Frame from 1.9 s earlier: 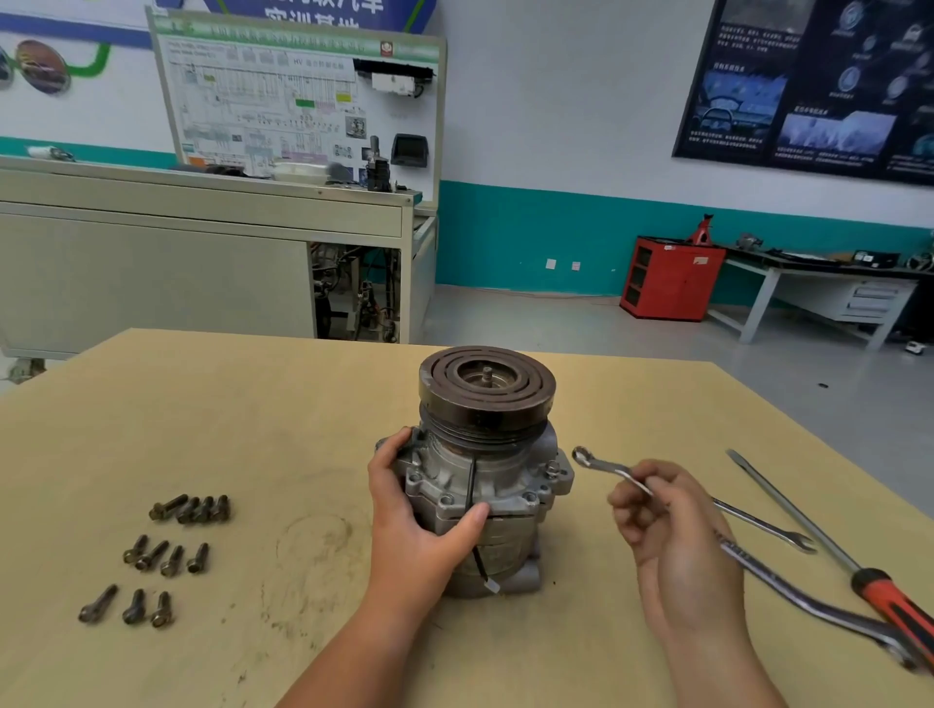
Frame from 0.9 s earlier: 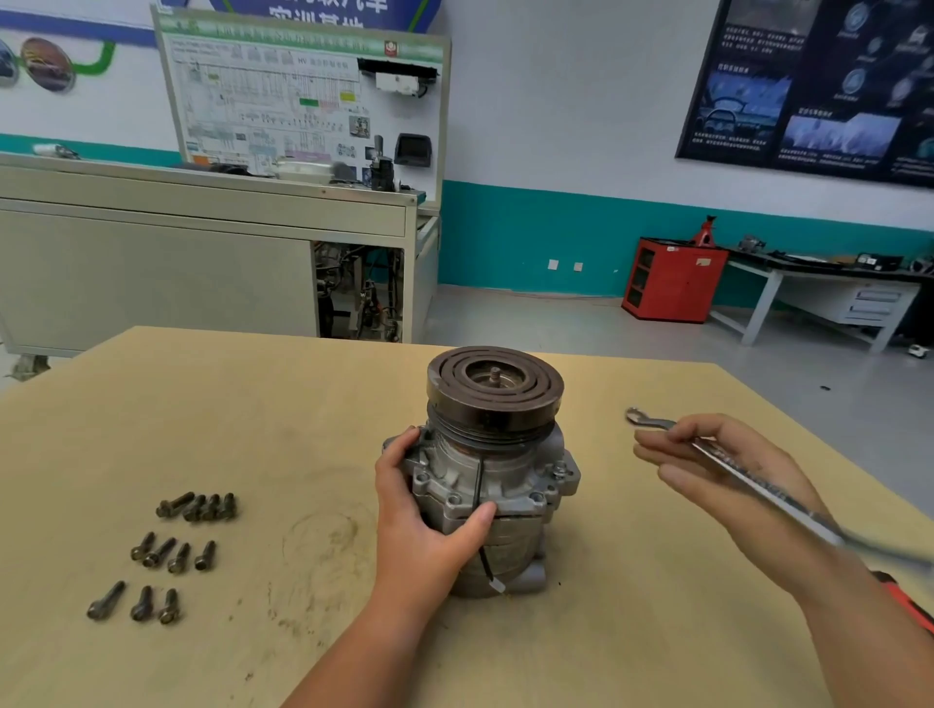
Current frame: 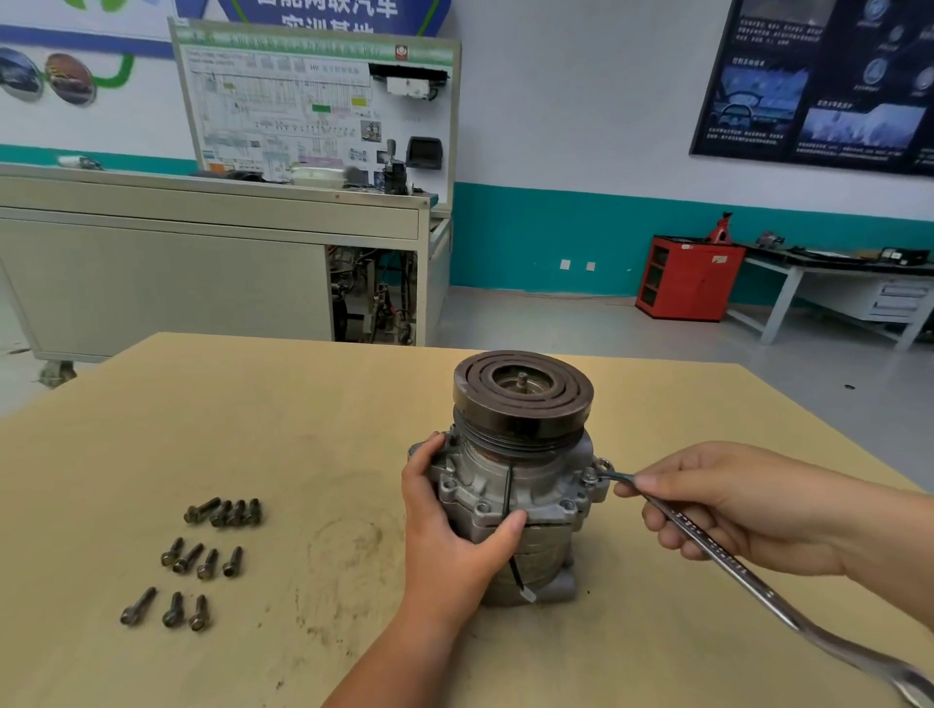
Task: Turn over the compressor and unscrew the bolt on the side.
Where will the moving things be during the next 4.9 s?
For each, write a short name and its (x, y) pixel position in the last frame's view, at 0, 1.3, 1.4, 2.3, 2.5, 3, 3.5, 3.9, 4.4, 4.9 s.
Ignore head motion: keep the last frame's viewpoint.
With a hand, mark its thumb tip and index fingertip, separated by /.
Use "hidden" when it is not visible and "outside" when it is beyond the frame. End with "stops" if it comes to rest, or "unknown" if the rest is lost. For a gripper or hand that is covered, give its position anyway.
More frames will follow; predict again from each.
long offset ring wrench: (725, 559) (678, 579) (672, 580) (720, 568) (725, 564) (724, 486) (724, 563) (720, 451) (724, 565) (643, 430)
right hand: (626, 484)/(611, 502) (612, 492)/(609, 515) (603, 490)/(603, 516) (621, 480)/(632, 509) (608, 480)/(627, 512) (654, 448)/(664, 478) (613, 480)/(634, 512) (652, 450)/(664, 471) (620, 481)/(628, 515) (617, 437)/(624, 455)

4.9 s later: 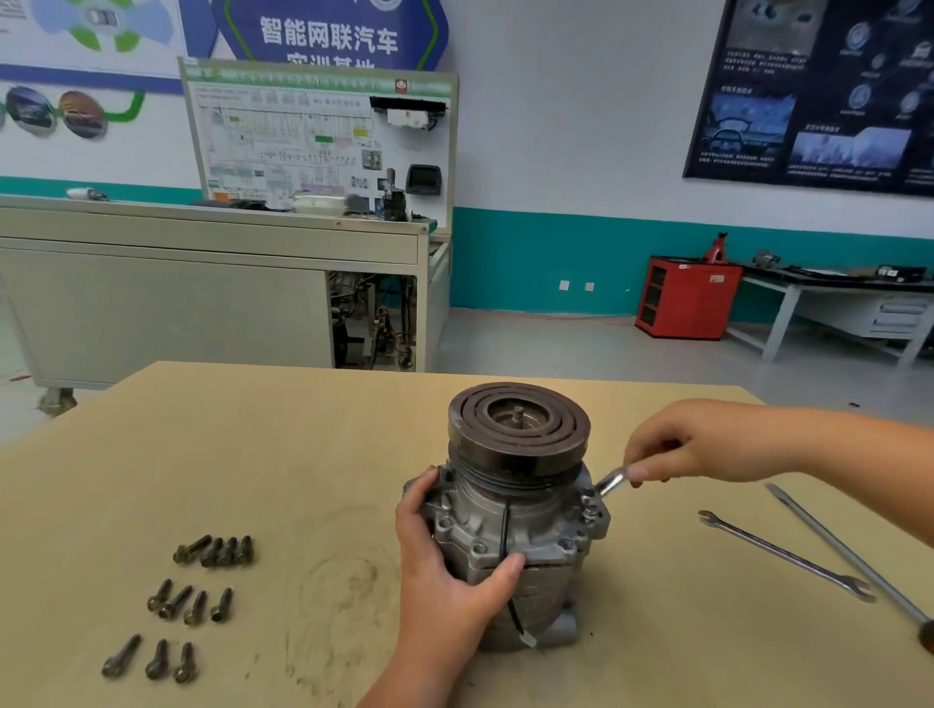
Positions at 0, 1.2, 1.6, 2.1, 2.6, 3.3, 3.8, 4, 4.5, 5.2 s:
long offset ring wrench: (642, 463) (731, 517) (692, 611) (755, 544) (724, 487) (703, 603) (630, 475) (739, 514) (704, 606) (732, 571)
right hand: (616, 470)/(624, 489) (657, 480)/(652, 510) (612, 518)/(618, 554) (623, 505)/(662, 545) (659, 483)/(655, 512) (607, 506)/(612, 543) (607, 473)/(612, 490) (657, 482)/(664, 510) (610, 515)/(622, 552) (655, 498)/(673, 536)

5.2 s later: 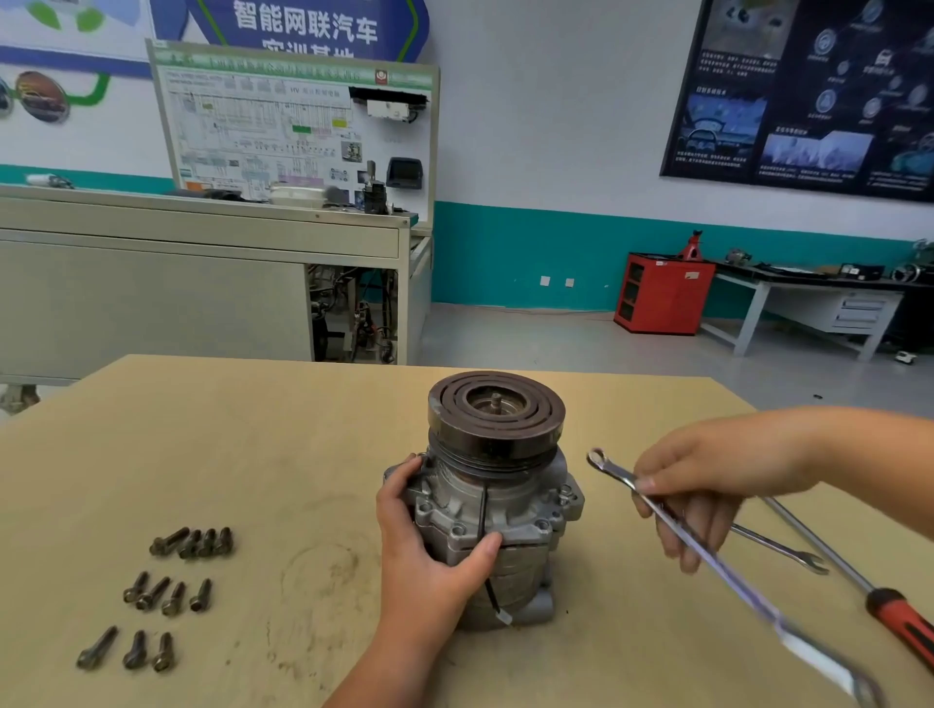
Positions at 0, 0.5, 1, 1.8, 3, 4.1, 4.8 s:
long offset ring wrench: (698, 546) (682, 581) (655, 452) (686, 582) (702, 513) (701, 561) (689, 479)
right hand: (628, 480)/(644, 515) (584, 490)/(605, 528) (594, 473)/(633, 497) (586, 493)/(597, 527) (626, 461)/(643, 493) (625, 487)/(634, 513) (595, 477)/(627, 506)

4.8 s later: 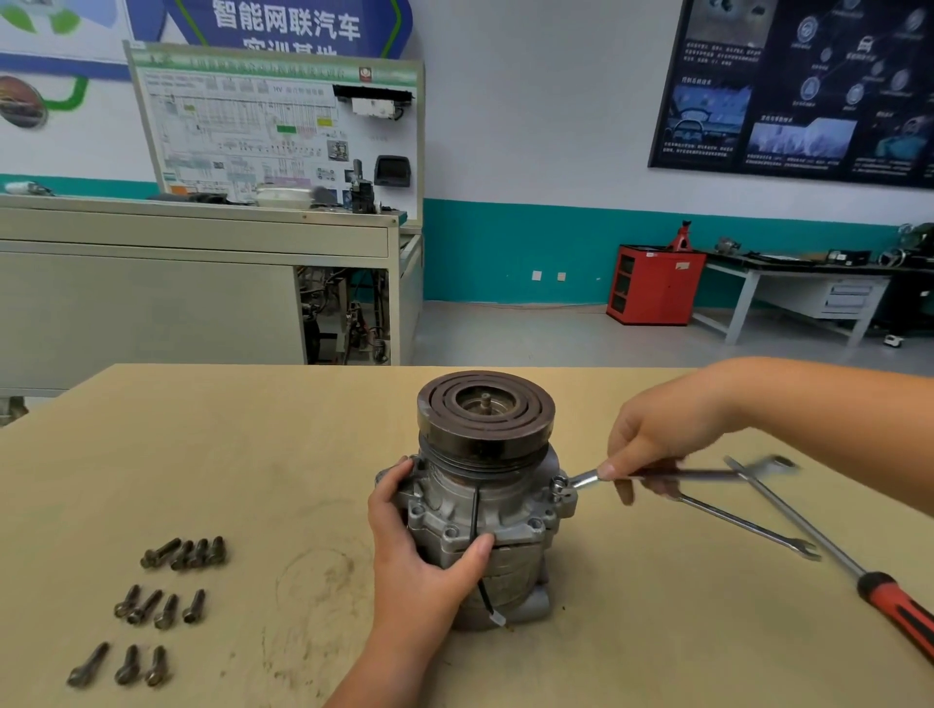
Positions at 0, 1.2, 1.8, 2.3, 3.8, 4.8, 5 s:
long offset ring wrench: (679, 473) (616, 450) (693, 558) (693, 479) (685, 538) (701, 524) (655, 578)
right hand: (586, 473)/(618, 501) (597, 450)/(613, 469) (582, 486)/(599, 521) (617, 454)/(630, 479) (604, 461)/(621, 497) (624, 461)/(635, 485) (589, 488)/(602, 518)

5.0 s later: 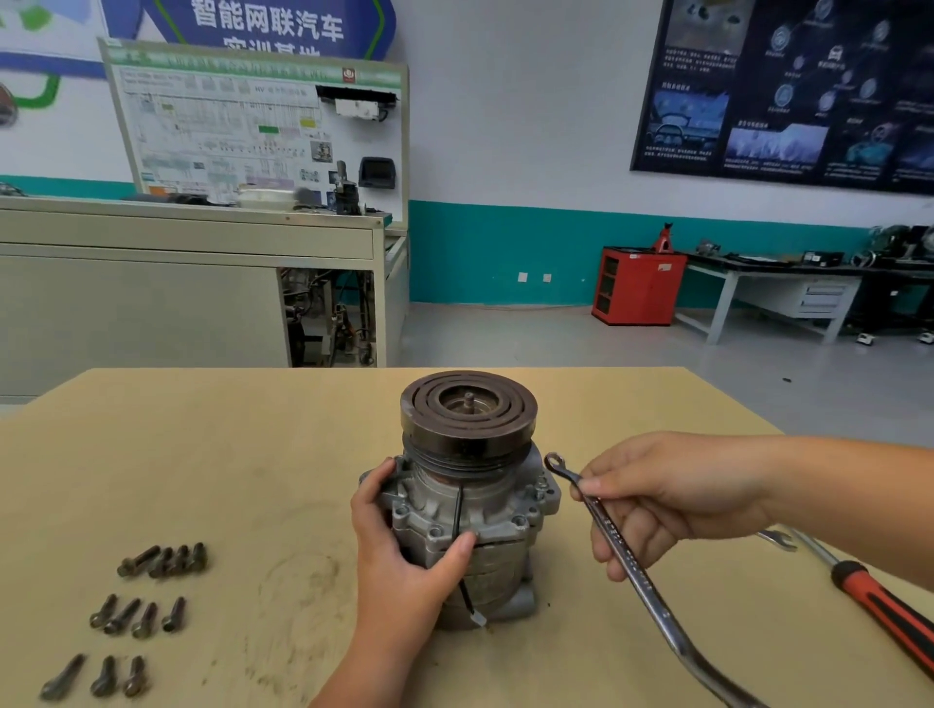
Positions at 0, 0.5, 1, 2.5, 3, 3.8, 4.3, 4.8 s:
long offset ring wrench: (636, 572) (672, 462) (677, 537) (682, 546) (690, 514) (684, 534) (688, 521) (689, 530)
right hand: (572, 485)/(584, 514) (572, 465)/(611, 490) (596, 467)/(615, 499) (567, 482)/(588, 515) (595, 459)/(620, 492) (562, 478)/(594, 509) (602, 477)/(624, 503) (570, 476)/(599, 502)

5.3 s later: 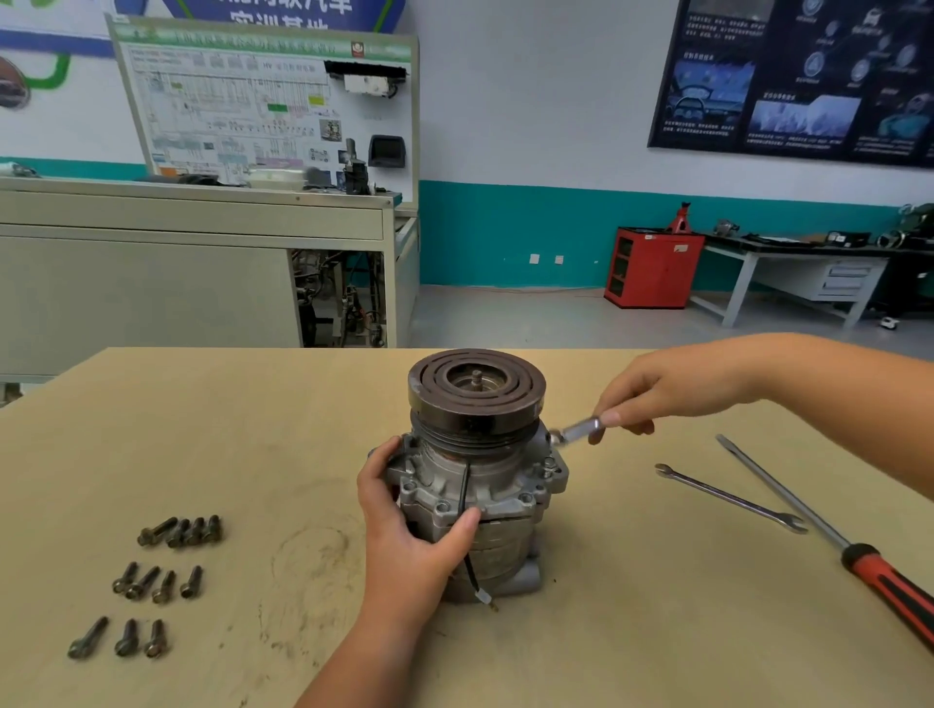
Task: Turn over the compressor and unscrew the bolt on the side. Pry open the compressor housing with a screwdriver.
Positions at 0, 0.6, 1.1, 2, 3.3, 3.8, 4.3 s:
long offset ring wrench: (616, 418) (638, 530) stops
red and black handled screwdriver: (832, 534) (832, 534) (832, 534) hidden (879, 529) hidden hidden
short metal flange bolt: (549, 466) (549, 466) (545, 457) (203, 621) hidden (179, 623) (179, 623)
left hand: (476, 517)/(405, 435) (672, 571)/(643, 525) (589, 484)/(540, 432) (87, 699)/(120, 625) outside/(921, 611) unknown
right hand: (592, 422)/(586, 447) (610, 488)/(615, 491) (533, 454)/(553, 470) (176, 616)/(175, 604) (886, 593)/(911, 612) unknown

